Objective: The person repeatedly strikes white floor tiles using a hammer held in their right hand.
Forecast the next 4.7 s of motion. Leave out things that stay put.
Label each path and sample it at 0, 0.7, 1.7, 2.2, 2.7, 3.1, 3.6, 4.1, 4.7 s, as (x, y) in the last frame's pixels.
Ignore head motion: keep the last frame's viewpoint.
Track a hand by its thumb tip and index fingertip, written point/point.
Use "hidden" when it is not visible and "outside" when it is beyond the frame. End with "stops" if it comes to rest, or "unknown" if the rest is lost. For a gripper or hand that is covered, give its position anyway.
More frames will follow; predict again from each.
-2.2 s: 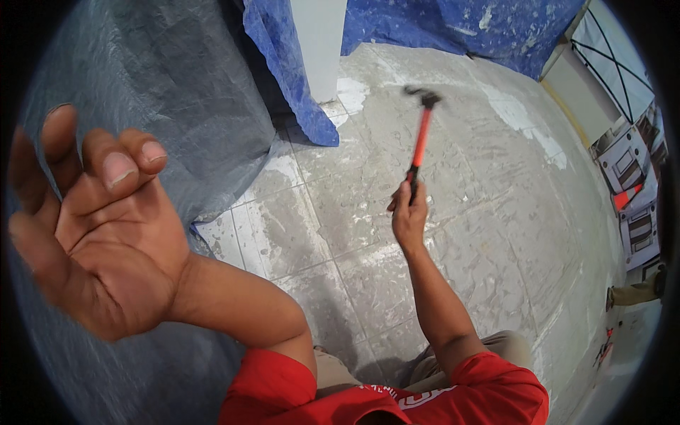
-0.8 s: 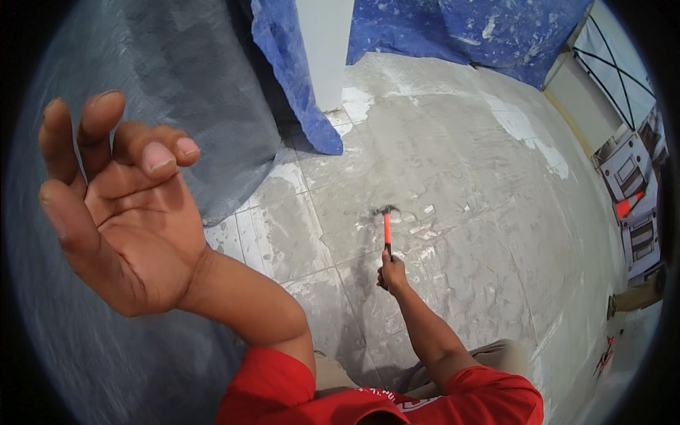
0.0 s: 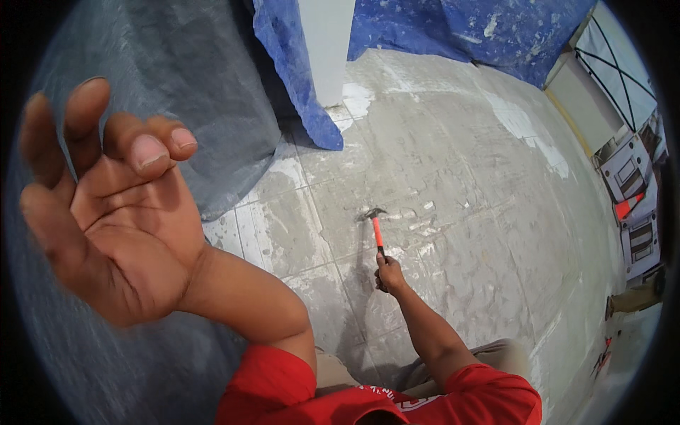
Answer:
claw hammer with red and black handle: (378, 235) (361, 238) (381, 207) (394, 224) (453, 139) (365, 237) (452, 129) (369, 220) (389, 197)
left hand: (46, 248)/(53, 96) (36, 239)/(49, 84) unknown
right hand: (380, 253)/(379, 263) (363, 261)/(369, 268) (378, 234)/(377, 244) (384, 245)/(390, 245) (426, 182)/(425, 179) (372, 260)/(373, 268) (418, 168)/(420, 160) (366, 242)/(363, 254) (389, 223)/(393, 224)

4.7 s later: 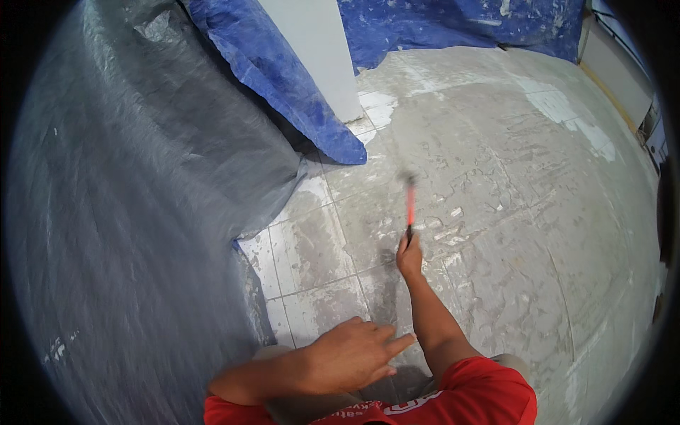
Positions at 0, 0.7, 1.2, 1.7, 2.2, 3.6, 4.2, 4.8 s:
claw hammer with red and black handle: (411, 207) (499, 172) (435, 144) (400, 216) (506, 119) (425, 143) (414, 192) (423, 197)
left hand: (393, 367)/(413, 334) (419, 367)/(435, 336) (418, 372)/(428, 347) (425, 367)/(427, 350) (418, 372)/(423, 354) (410, 370)/(415, 349) (408, 368)/(417, 345) (410, 367)/(424, 342)
right hand: (412, 234)/(418, 234) (448, 184)/(454, 178) (424, 181)/(420, 188) (415, 232)/(418, 237) (458, 145)/(462, 138) (418, 182)/(416, 187) (411, 211)/(412, 218) (403, 220)/(410, 221)

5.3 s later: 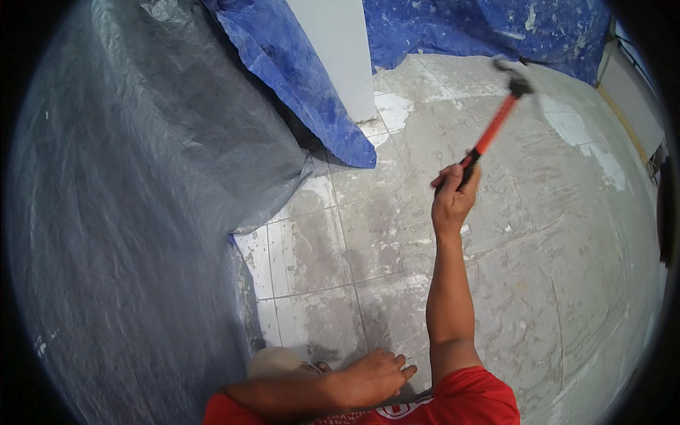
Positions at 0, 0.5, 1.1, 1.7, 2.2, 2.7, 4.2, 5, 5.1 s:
claw hammer with red and black handle: (491, 131) (407, 208) (432, 202) (504, 147) (417, 195) (429, 189) (475, 163) (463, 164) (421, 189)
left hand: (395, 392)/(414, 367) (399, 389)/(418, 364) (394, 390)/(414, 364) (394, 391)/(414, 364) (399, 390)/(420, 365) (395, 389)/(414, 363) (415, 376)/(425, 355) (416, 378)/(428, 357) (421, 378)/(435, 358)
right hand: (455, 168)/(457, 161) (398, 234)/(399, 239) (406, 227)/(413, 226) (454, 176)/(463, 170) (415, 222)/(415, 228) (414, 219)/(420, 220) (437, 192)/(445, 188) (432, 196)/(439, 191) (420, 223)/(427, 221)

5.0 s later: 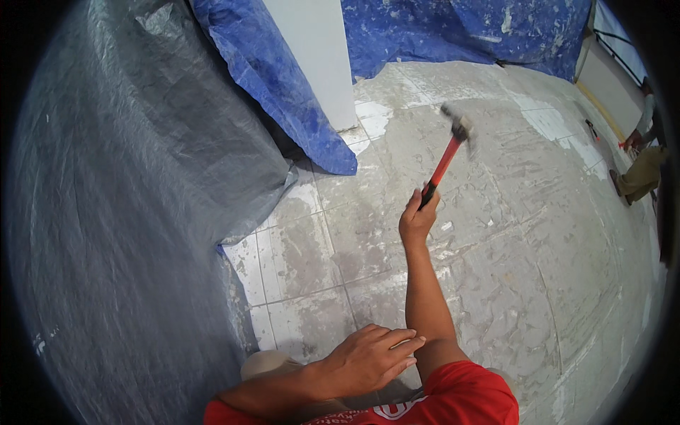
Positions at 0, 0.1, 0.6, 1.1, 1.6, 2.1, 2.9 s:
claw hammer with red and black handle: (443, 163) (406, 190) (415, 167) (374, 245) (394, 257) (389, 259) (400, 255)
left hand: (412, 362)/(422, 342) (417, 363)/(428, 342) (413, 365)/(425, 343) (414, 351)/(421, 329) (356, 277)/(348, 247) outside/(417, 416) (354, 401)/(441, 402)
right hand: (415, 194)/(422, 190) (406, 222)/(413, 220) (406, 204)/(407, 207) (378, 268)/(384, 271) (421, 254)/(420, 252) (400, 261)/(404, 255) (423, 258)/(422, 256)

